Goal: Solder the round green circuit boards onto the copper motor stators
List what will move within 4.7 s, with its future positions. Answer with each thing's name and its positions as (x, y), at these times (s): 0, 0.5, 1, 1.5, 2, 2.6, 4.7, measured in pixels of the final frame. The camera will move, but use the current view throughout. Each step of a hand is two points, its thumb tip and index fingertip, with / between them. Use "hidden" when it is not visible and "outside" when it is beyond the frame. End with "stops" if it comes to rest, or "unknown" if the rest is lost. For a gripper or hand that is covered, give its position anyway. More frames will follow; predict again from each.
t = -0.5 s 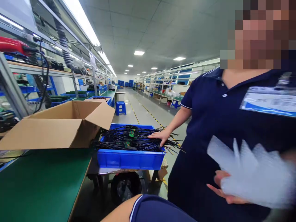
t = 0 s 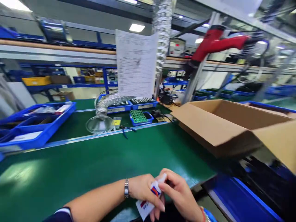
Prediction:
white glue tube with red and blue label: (149, 199) (155, 169) (150, 165) (146, 163) (146, 162) (146, 165) (139, 150)
white tube cap: (163, 178) (166, 162) (161, 151) (158, 147) (156, 147) (156, 147) hidden
left hand: (169, 206)/(162, 206) (158, 175)/(161, 170) (153, 164)/(154, 160) (151, 156)/(150, 156) (152, 159)/(152, 158) (151, 159)/(152, 161) (142, 147)/(143, 150)
right hand: (159, 181)/(159, 188) (160, 165)/(162, 167) (155, 153)/(156, 156) (154, 147)/(156, 152) (154, 148)/(153, 150) (155, 148)/(152, 149) (175, 119)/(177, 120)

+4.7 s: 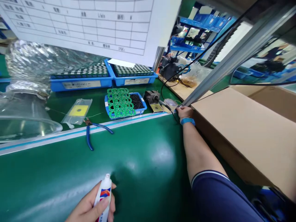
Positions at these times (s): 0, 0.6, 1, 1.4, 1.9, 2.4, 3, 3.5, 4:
white glue tube with red and blue label: (104, 199) (97, 208) outside outside hidden outside hidden hidden hidden
pointed white glue nozzle: hidden hidden (67, 133) (14, 190) hidden outside outside hidden hidden
left hand: (109, 194)/(114, 187) (103, 202)/(110, 190) outside outside unknown
right hand: (178, 108)/(180, 109) (148, 133)/(146, 129) (61, 133)/(65, 134) outside/(23, 185) unknown

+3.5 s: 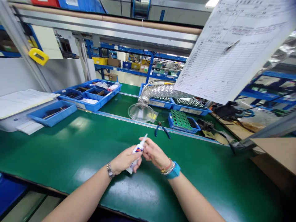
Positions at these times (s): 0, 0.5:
white glue tube with red and blue label: (135, 158) (137, 178)
pointed white glue nozzle: (144, 139) (154, 160)
left hand: (145, 155)/(144, 157) (143, 178)/(147, 178)
right hand: (145, 148)/(142, 146) (145, 160)/(151, 168)

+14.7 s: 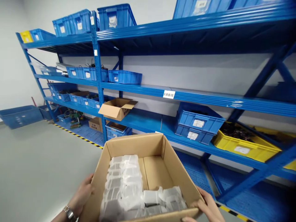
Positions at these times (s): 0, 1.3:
large open cardboard box: (141, 182) (148, 121)
open cardboard box with spread flaps: (118, 109) (125, 99)
left hand: (95, 192)/(101, 174) (130, 106)/(128, 105)
right hand: (184, 213)/(192, 207) (159, 117)/(161, 116)

